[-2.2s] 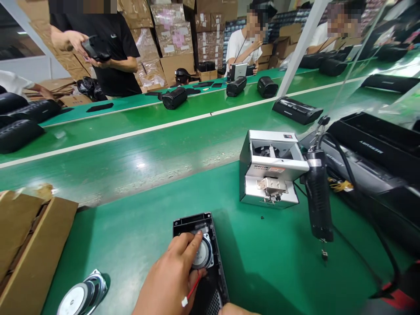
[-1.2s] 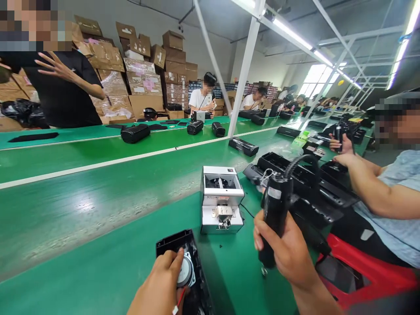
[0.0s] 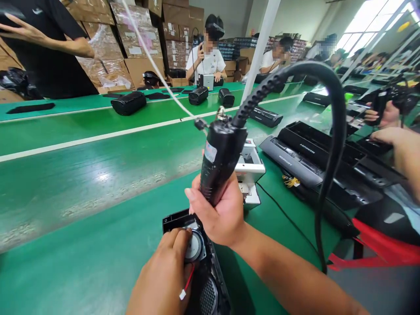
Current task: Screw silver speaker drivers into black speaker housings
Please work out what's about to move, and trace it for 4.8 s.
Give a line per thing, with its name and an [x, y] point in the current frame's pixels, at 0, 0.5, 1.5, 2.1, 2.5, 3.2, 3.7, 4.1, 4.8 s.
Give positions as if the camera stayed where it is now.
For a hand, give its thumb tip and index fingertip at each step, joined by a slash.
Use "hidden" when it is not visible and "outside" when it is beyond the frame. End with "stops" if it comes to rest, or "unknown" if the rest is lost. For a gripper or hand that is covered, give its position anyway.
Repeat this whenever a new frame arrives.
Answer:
black electric screwdriver: [219, 166] [210, 174] outside outside [325, 154] [289, 241] [324, 236] [388, 241] [390, 238]
black speaker housing: [196, 264] [198, 265] [198, 261] [195, 260] [192, 259] [185, 290] [185, 292] [187, 292] [189, 288]
right hand: [186, 195]/[201, 180] [181, 204]/[193, 180] [289, 180]/[351, 129] [307, 186]/[374, 141] [254, 171]/[280, 143] [234, 251]/[254, 202] [258, 244]/[276, 191] [297, 241]/[314, 184] [311, 243]/[325, 184]

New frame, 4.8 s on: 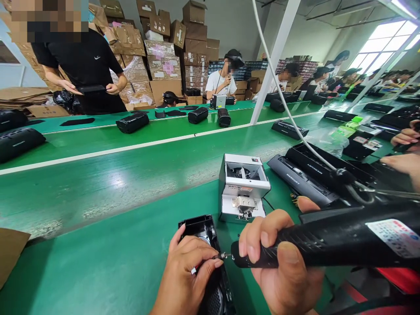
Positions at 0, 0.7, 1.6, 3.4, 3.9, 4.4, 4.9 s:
black electric screwdriver: [338, 237] [339, 239] [289, 239] hidden hidden hidden [354, 249]
black speaker housing: [206, 267] [206, 269] [208, 279] [205, 286] stops
silver speaker driver: outside outside outside outside outside outside [212, 310]
left hand: [216, 258]/[221, 264] [216, 255]/[223, 259] [201, 248]/[212, 243] outside outside outside outside/[225, 298]
right hand: [292, 240]/[307, 201] [293, 241]/[308, 201] [240, 248]/[254, 213] unknown

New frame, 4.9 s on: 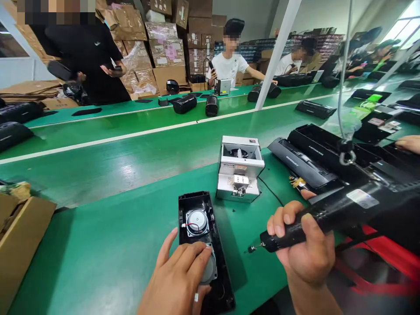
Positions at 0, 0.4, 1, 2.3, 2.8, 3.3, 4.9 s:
black electric screwdriver: [331, 213] [324, 210] [315, 209] [322, 153] [296, 175] [288, 182] [252, 185]
black speaker housing: [202, 248] [202, 248] [202, 248] hidden [206, 220] stops
silver speaker driver: [197, 221] [197, 221] [197, 221] hidden [199, 199] [201, 195] [201, 195]
silver speaker driver: [205, 265] [204, 262] [202, 263] hidden [212, 239] [211, 242] [212, 238]
left hand: [194, 277]/[215, 254] [194, 272]/[209, 247] [192, 273]/[207, 248] unknown
right hand: [306, 214]/[305, 194] [301, 214]/[298, 194] [294, 213]/[293, 194] [258, 159]/[291, 127] [254, 180]/[288, 147] [239, 190]/[258, 166] [213, 200]/[225, 183]

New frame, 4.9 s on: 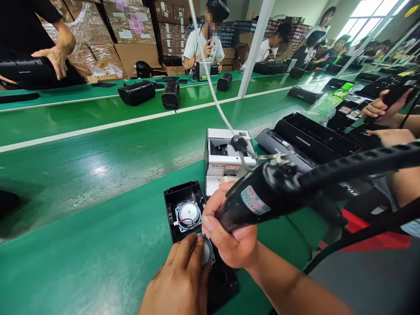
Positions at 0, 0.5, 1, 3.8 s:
black electric screwdriver: [253, 197] [208, 210] [299, 157] [294, 170]
black speaker housing: [196, 236] [195, 232] [194, 228] [170, 272]
silver speaker driver: [188, 214] [188, 214] [188, 214] [151, 283]
silver speaker driver: [203, 251] [201, 245] [200, 240] [191, 253]
right hand: [203, 221]/[218, 197] [187, 232]/[196, 226] [243, 167]/[275, 135] [253, 181]/[275, 152]

